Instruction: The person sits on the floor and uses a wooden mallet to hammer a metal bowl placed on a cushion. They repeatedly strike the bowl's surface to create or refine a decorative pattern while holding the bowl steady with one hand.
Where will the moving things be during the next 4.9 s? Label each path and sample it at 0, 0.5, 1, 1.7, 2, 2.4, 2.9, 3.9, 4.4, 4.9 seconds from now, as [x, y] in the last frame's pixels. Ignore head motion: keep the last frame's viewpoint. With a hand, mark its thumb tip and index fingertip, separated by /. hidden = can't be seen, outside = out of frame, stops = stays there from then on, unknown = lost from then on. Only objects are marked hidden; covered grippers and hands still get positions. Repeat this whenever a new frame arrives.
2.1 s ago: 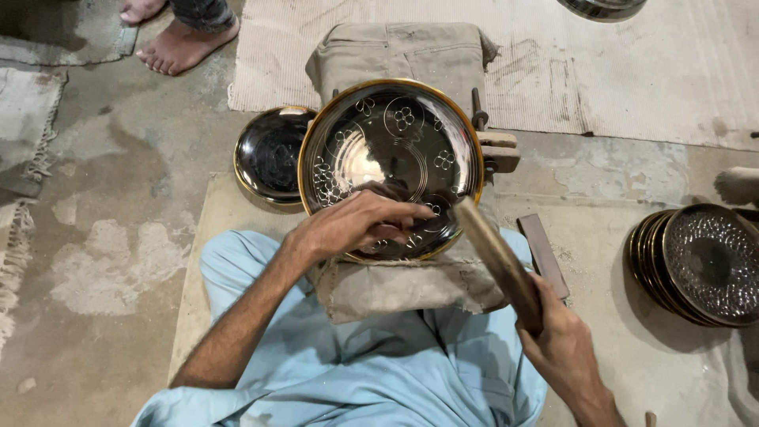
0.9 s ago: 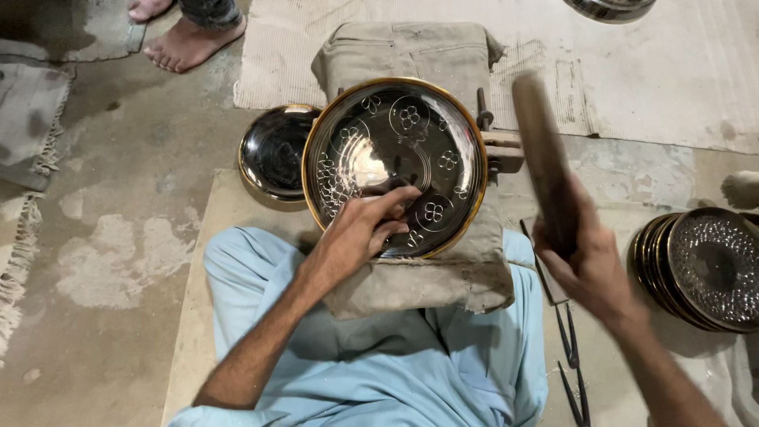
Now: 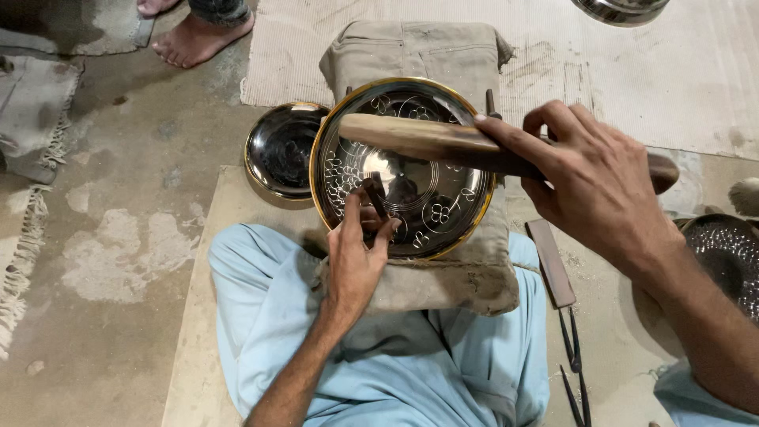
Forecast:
wooden mallet stick: [504, 151] [479, 134] [498, 141] [524, 176] [516, 175] [554, 183] [527, 187] [563, 235] [565, 253] [564, 264]
small dark metal chisel: [376, 200] [377, 201] [388, 197] [406, 200] [413, 199] [422, 206] [424, 206] [432, 222] [434, 229] [432, 230]
left hand: [396, 220]/[376, 192] [397, 218]/[374, 189] [401, 221]/[383, 187] [408, 227]/[399, 185] [412, 229]/[411, 189] [414, 235]/[418, 192] [413, 234]/[421, 193] [404, 252]/[439, 213] [393, 253]/[437, 218] [390, 254]/[433, 221]
right hand: [526, 169]/[488, 124] [502, 144]/[461, 109] [531, 149]/[476, 114] [545, 183]/[499, 147] [548, 208]/[529, 152] [528, 239]/[570, 167] [545, 244]/[556, 193] [535, 295]/[554, 263] [529, 309]/[550, 279] [525, 319]/[546, 284]

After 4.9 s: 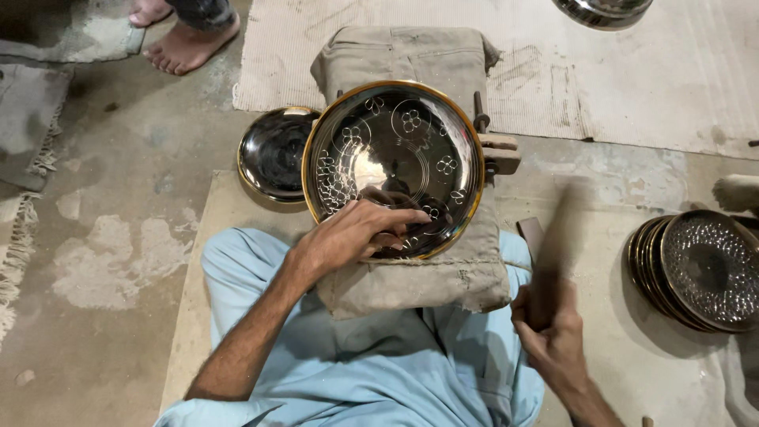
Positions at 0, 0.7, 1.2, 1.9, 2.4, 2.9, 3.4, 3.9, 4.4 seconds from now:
wooden mallet stick: [555, 255] [524, 235] [514, 231] [506, 187] [518, 173] [486, 134] [498, 137] [509, 150] [512, 168]
small dark metal chisel: [425, 224] [427, 211] [419, 205] [395, 194] [386, 191] [365, 194] [370, 194] [383, 189] [400, 191]
left hand: [383, 249]/[425, 215] [406, 235]/[439, 207] [406, 229]/[428, 194] [393, 216]/[394, 176] [394, 216]/[385, 180] [387, 212]/[363, 185] [391, 210]/[371, 185] [393, 212]/[380, 179] [397, 219]/[395, 178]
right hand: [518, 311]/[538, 275] [530, 289]/[550, 235] [535, 270]/[546, 223] [539, 212]/[506, 166] [541, 184]/[496, 149] [500, 149]/[459, 110] [503, 139]/[443, 121] [519, 157]/[470, 127] [525, 178]/[500, 141]

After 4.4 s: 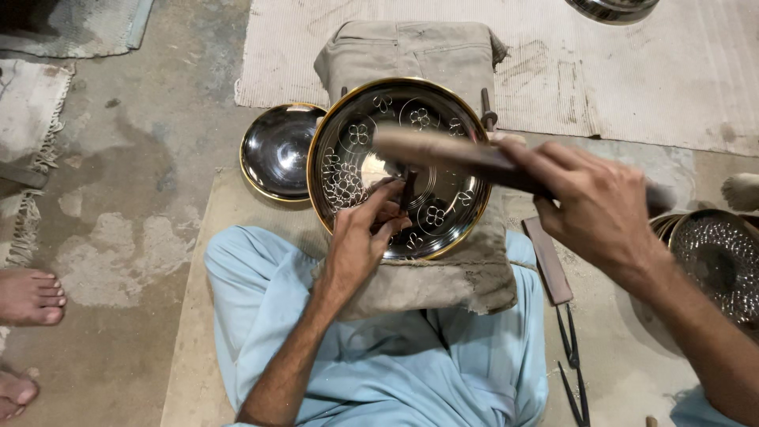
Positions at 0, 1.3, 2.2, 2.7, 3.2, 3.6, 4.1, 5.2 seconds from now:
wooden mallet stick: [522, 171] [560, 205] [527, 217] [516, 227] [506, 182] [492, 141] [523, 146] [518, 143]
small dark metal chisel: [407, 193] [433, 215] [419, 199] [430, 206] [416, 198] [391, 192] [381, 193] [372, 194]
left hand: [404, 221]/[402, 180] [411, 237]/[430, 203] [413, 222]/[428, 184] [411, 229]/[442, 198] [401, 218]/[416, 180] [397, 213]/[390, 176] [395, 213]/[377, 176] [392, 208]/[378, 190]
right hand: [534, 181]/[510, 143] [546, 246]/[569, 200] [534, 269]/[549, 214] [537, 257]/[546, 219] [542, 223]/[538, 172] [522, 185]/[494, 122] [532, 143]/[470, 122] [525, 149]/[475, 113]

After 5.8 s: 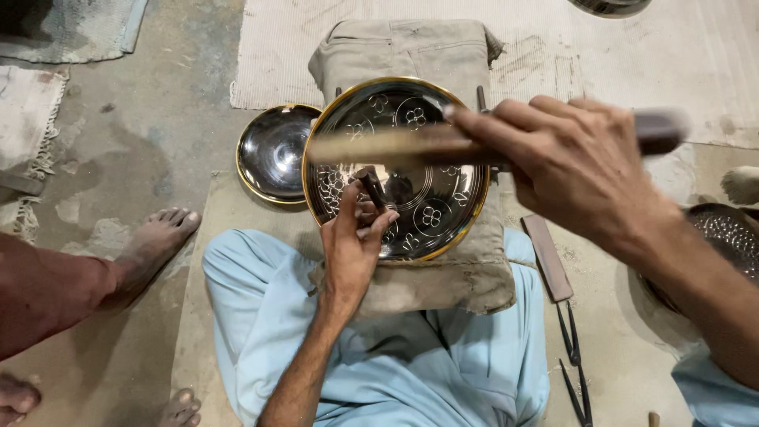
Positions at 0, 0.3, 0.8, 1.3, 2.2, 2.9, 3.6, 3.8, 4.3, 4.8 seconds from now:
wooden mallet stick: [498, 142] [478, 129] [479, 137] [500, 143] [518, 204] [535, 216] [527, 223] [510, 228] [509, 203] [523, 171]
small dark metal chisel: [374, 193] [380, 192] [392, 192] [405, 190] [418, 199] [434, 215] [431, 212] [430, 216] [419, 201] [389, 191]
left hand: [391, 211]/[374, 184] [394, 215]/[371, 178] [401, 217]/[385, 175] [397, 218]/[403, 177] [407, 228]/[414, 189] [410, 235]/[442, 203] [408, 233]/[440, 203] [409, 233]/[440, 206] [403, 223]/[422, 185] [389, 210]/[385, 174]
right hand: [515, 145]/[464, 112] [516, 153]/[487, 100] [527, 175]/[503, 120] [540, 183]/[520, 129] [538, 223]/[524, 186] [547, 249]/[556, 204] [547, 255]/[548, 213] [540, 249]/[534, 220] [540, 221]/[527, 188] [541, 184]/[496, 144]

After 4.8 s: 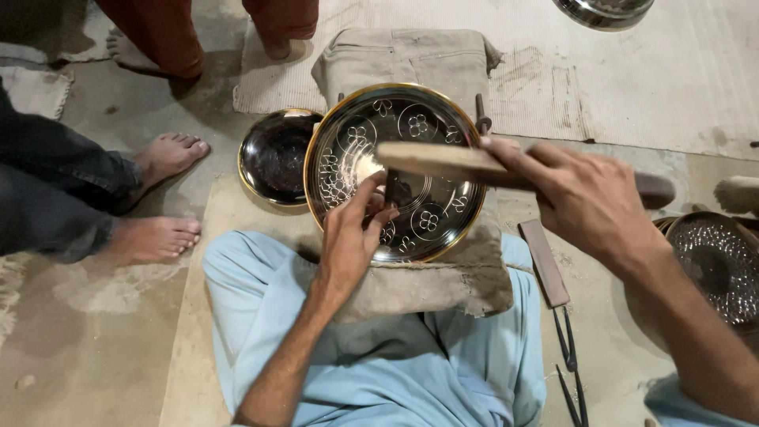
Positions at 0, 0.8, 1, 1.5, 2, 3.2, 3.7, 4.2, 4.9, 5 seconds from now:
wooden mallet stick: [522, 172] [516, 150] [516, 147] [518, 140] [515, 141] [499, 131] [515, 197] [539, 232] [533, 164] [499, 182]
small dark metal chisel: [390, 191] [367, 196] [362, 197] [364, 199] [370, 195] [400, 195] [410, 192] [425, 206] [409, 196] [404, 190]
left hand: [390, 210]/[387, 174] [386, 212]/[363, 194] [385, 208]/[361, 194] [386, 210]/[362, 189] [389, 210]/[368, 192] [399, 219]/[395, 184] [400, 213]/[412, 173] [403, 223]/[434, 197] [394, 216]/[405, 178] [395, 213]/[401, 175]
right hand: [540, 185]/[496, 145] [517, 147]/[453, 122] [521, 152]/[465, 118] [500, 152]/[443, 124] [512, 151]/[446, 114] [525, 178]/[517, 121] [547, 234]/[540, 180] [537, 252]/[542, 219] [527, 211]/[534, 167] [532, 209]/[525, 169]

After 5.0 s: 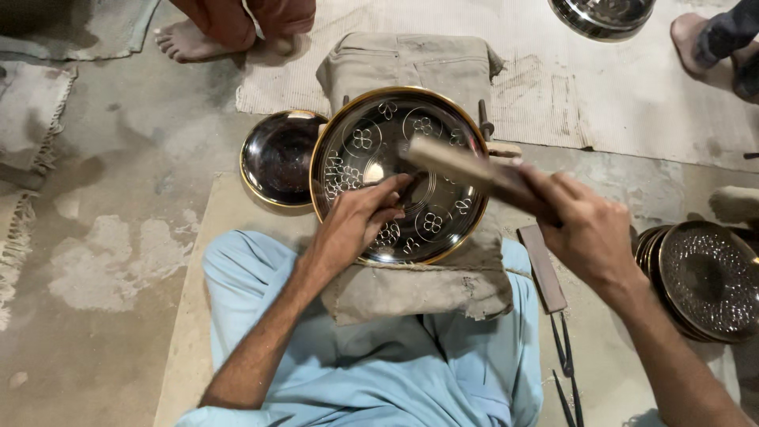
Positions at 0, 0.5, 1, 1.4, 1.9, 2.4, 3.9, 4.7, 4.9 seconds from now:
wooden mallet stick: [504, 184] [486, 138] [461, 140] [503, 148] [467, 143] [486, 140] [500, 165] [531, 214] [526, 204]
small dark metal chisel: [410, 190] [383, 183] [357, 195] [362, 197] [355, 195] [362, 198] [400, 183] [417, 194] [420, 191]
left hand: [401, 212]/[407, 175] [392, 207]/[382, 169] [381, 206]/[358, 191] [386, 208]/[355, 178] [380, 206]/[357, 189] [384, 204]/[351, 181] [401, 210]/[402, 167] [407, 215]/[419, 177] [405, 215]/[419, 176]
right hand: [535, 212]/[530, 171] [525, 171]/[512, 116] [478, 151]/[437, 110] [493, 150]/[437, 130] [475, 149]/[427, 119] [468, 152]/[417, 125] [536, 206]/[520, 145] [557, 236]/[537, 192] [540, 246]/[549, 194]

